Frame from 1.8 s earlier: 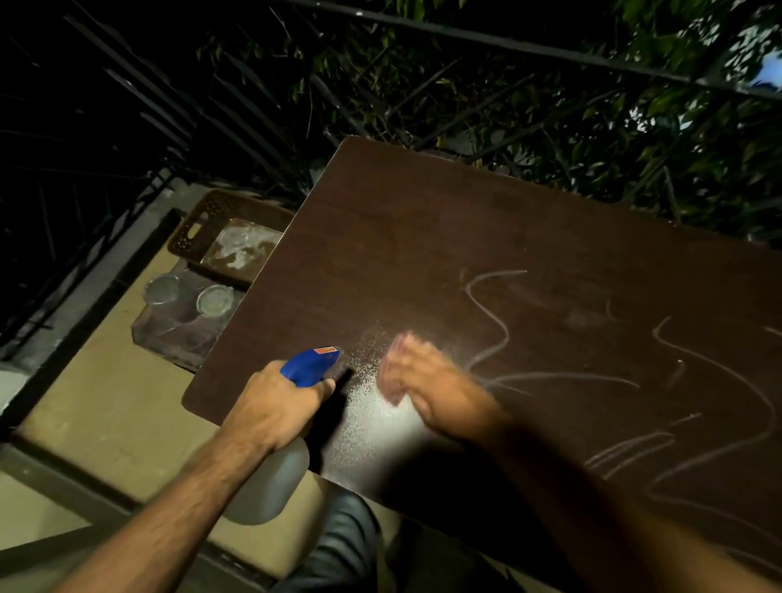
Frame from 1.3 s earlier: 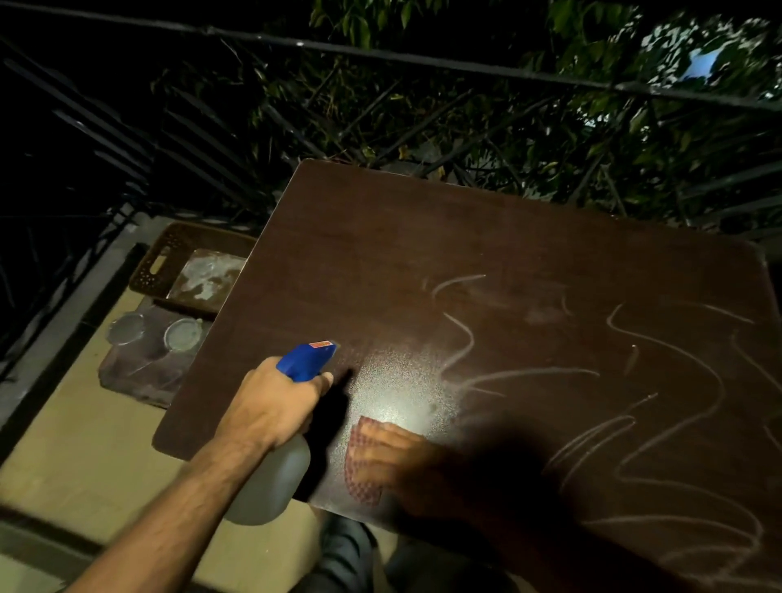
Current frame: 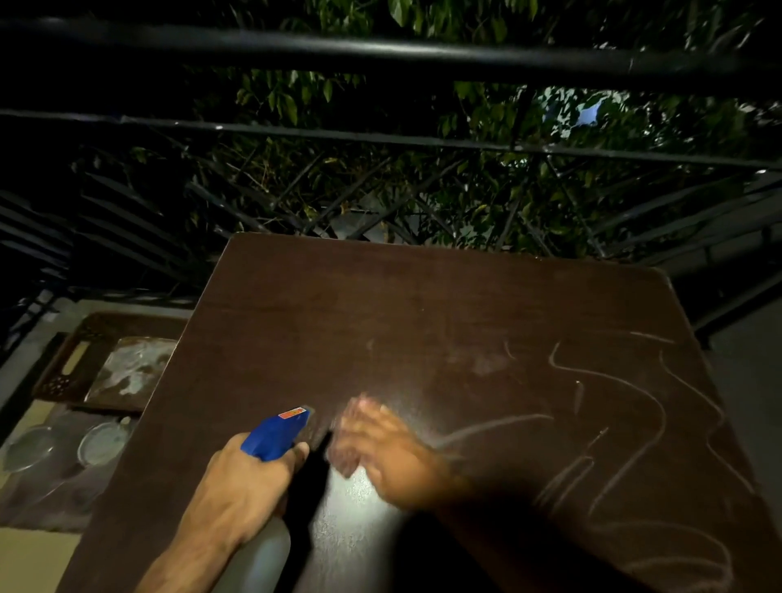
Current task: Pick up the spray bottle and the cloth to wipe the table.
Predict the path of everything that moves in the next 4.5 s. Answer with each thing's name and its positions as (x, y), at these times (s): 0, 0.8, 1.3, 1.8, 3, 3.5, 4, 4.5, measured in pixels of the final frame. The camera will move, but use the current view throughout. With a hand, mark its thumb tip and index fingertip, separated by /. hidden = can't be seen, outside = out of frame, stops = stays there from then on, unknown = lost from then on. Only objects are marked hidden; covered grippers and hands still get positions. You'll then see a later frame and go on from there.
spray bottle with blue nozzle: (263, 536) (245, 537) (286, 538) (327, 512) (259, 557) (222, 542) (237, 545) (310, 561)
red checkered cloth: (348, 438) (343, 450) (385, 479) (448, 393) (357, 518) (349, 510) (422, 438) (439, 456)
left hand: (302, 442)/(288, 457) (299, 430)/(280, 458) (339, 433)/(321, 454) (378, 421)/(357, 447) (326, 455)/(313, 454) (290, 442)/(281, 434) (311, 459)/(305, 445) (397, 483)/(380, 456)
right hand: (373, 460)/(337, 446) (374, 450)/(342, 440) (414, 503)/(380, 484) (471, 406)/(447, 386) (392, 530)/(357, 508) (370, 543)/(343, 512) (424, 473)/(413, 437) (451, 492)/(428, 452)

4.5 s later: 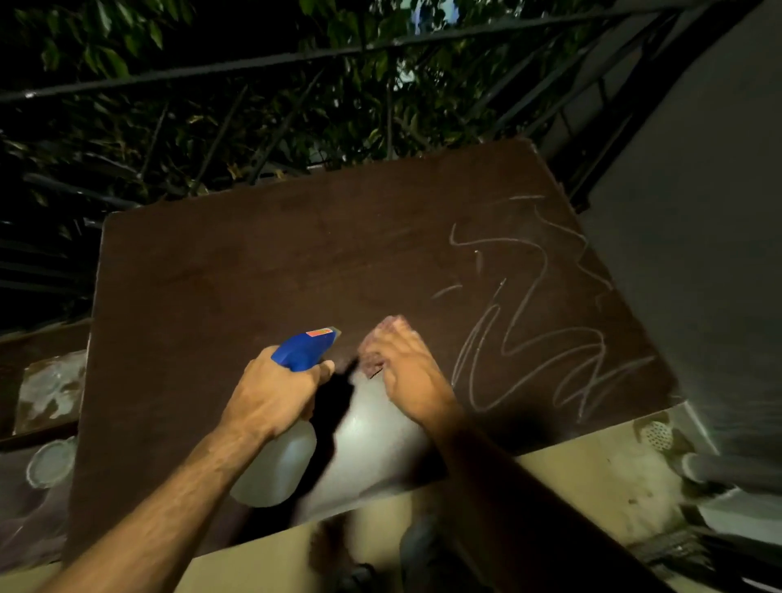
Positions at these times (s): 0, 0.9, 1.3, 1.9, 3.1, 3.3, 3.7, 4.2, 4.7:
spray bottle with blue nozzle: (281, 445) (366, 371) (384, 358) (420, 355) (453, 365) (455, 360) (467, 374) (505, 394) (507, 378)
red checkered cloth: (379, 345) (456, 268) (439, 327) (472, 374) (506, 375) (541, 359) (555, 348) (604, 344) (574, 382)
left hand: (332, 359)/(320, 354) (398, 300)/(381, 327) (413, 292)/(396, 318) (459, 289)/(439, 309) (497, 300)/(474, 330) (499, 295)/(473, 327) (515, 314)/(489, 340) (559, 349)/(526, 365) (559, 331)/(523, 348)
right hand: (396, 367)/(369, 346) (461, 291)/(445, 268) (473, 332)/(443, 319) (502, 386)/(471, 368) (524, 406)/(503, 379) (563, 379)/(540, 355) (557, 386)/(541, 357) (607, 371)/(598, 344) (588, 396)/(573, 378)

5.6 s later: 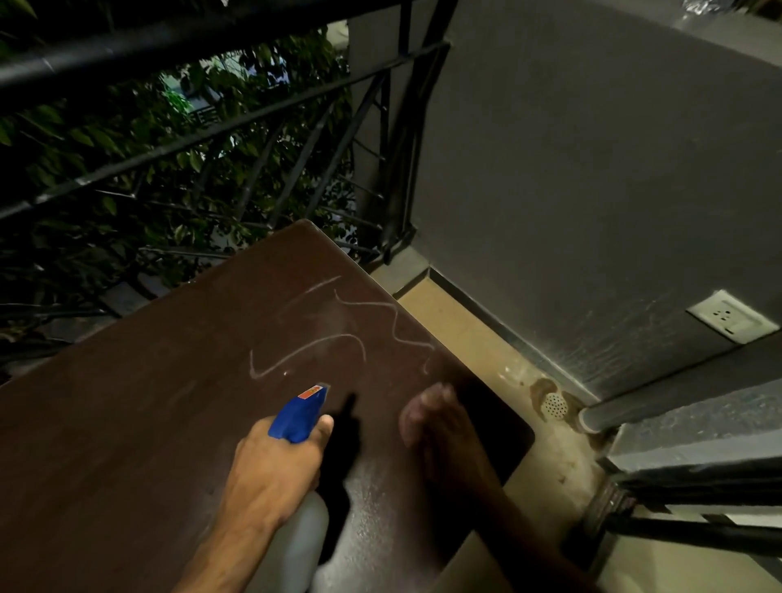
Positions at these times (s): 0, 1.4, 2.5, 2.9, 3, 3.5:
spray bottle with blue nozzle: (298, 518) (204, 561) (175, 529) (182, 467) (187, 452) (242, 415)
red checkered cloth: (420, 413) (285, 349) (251, 433) (289, 297) (280, 331) (307, 353)
left hand: (324, 409)/(308, 459) (233, 431)/(215, 482) (199, 422)/(180, 462) (211, 411)/(175, 427) (215, 402)/(172, 418) (239, 375)/(215, 398)
right hand: (423, 417)/(411, 423) (296, 366)/(281, 352) (250, 470)/(220, 448) (300, 318)/(283, 306) (289, 343)/(275, 336) (305, 348)/(293, 342)

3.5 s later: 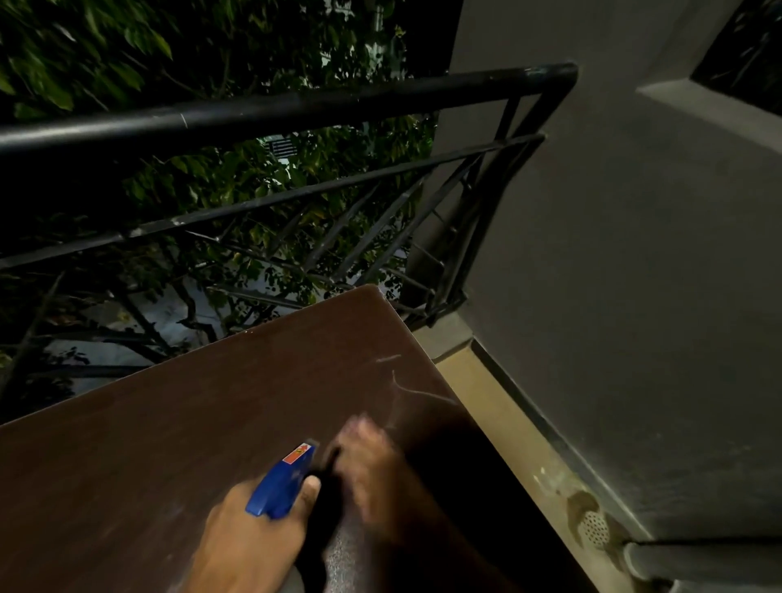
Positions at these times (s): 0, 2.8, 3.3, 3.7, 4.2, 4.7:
spray bottle with blue nozzle: (279, 526) outside outside outside outside outside
red checkered cloth: (353, 443) hidden outside (353, 584) outside (331, 558)
left hand: (288, 478)/(251, 490) outside outside outside outside outside

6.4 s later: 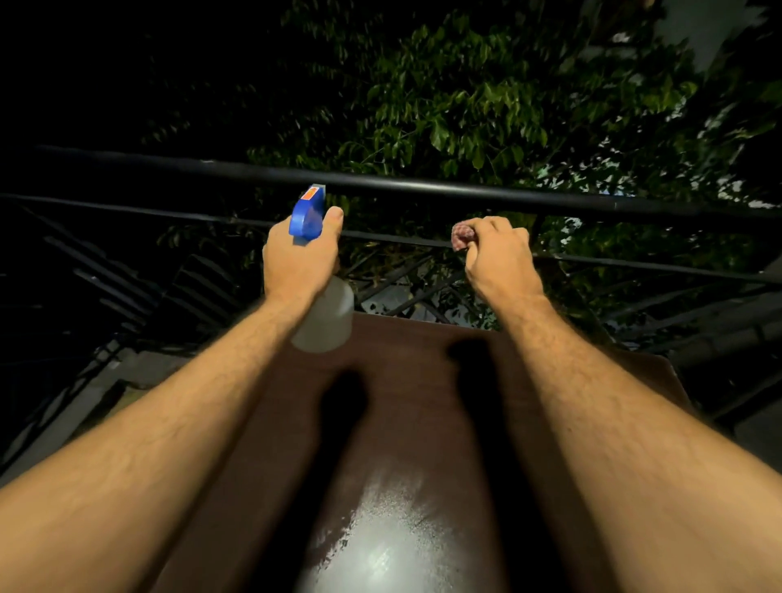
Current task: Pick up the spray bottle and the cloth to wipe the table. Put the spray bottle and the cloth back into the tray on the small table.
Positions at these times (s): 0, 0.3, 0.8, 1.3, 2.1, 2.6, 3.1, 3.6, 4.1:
spray bottle with blue nozzle: (320, 293) (241, 300) (155, 313) (110, 332) (143, 374) (158, 387) (172, 398) (163, 398) (170, 401)
red checkered cloth: (464, 236) (396, 228) (302, 258) (227, 282) (204, 362) (209, 386) (233, 399) (234, 410) (227, 403)
left hand: (330, 208)/(316, 245) (248, 209)/(240, 246) (156, 235)/(158, 266) (117, 274)/(111, 298) (152, 345)/(148, 352) (168, 369)/(169, 368) (180, 386)/(179, 383) (176, 392)/(172, 381) (170, 411)/(160, 390)
right hand: (473, 243)/(468, 223) (409, 238)/(402, 217) (310, 268)/(305, 252) (233, 291)/(235, 271) (203, 370)/(208, 350) (204, 397)/(211, 372) (222, 412)/(225, 385) (211, 425)/(223, 401) (193, 406)/(215, 392)

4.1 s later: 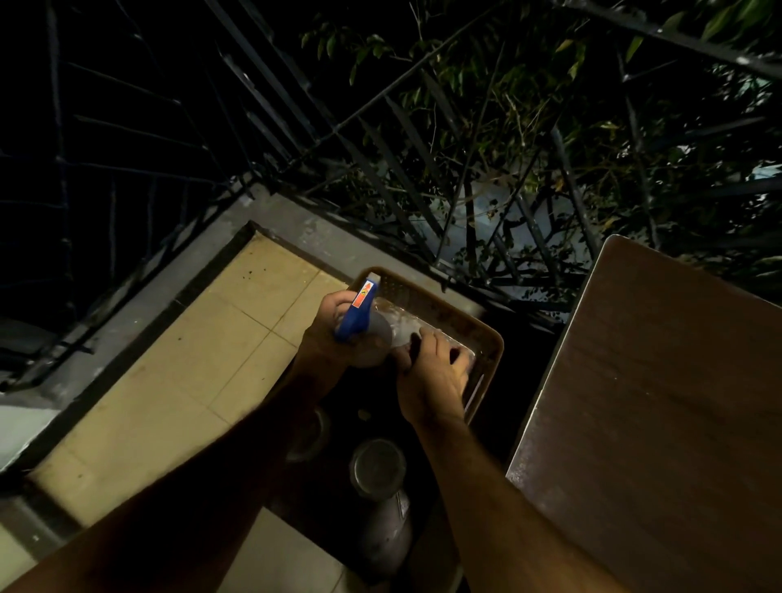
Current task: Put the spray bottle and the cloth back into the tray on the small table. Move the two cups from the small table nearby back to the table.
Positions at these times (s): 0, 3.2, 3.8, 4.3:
red checkered cloth: (437, 355) (431, 390) stops
clear glass cup: (308, 434) (291, 423) (368, 363) outside
clear glass cup: (378, 468) (364, 451) (555, 426) outside
left hand: (368, 349)/(354, 307) (324, 436)/(284, 387) (413, 421)/(349, 300) outside
right hand: (398, 350)/(421, 331) (338, 481)/(353, 427) (500, 463)/(538, 373) outside

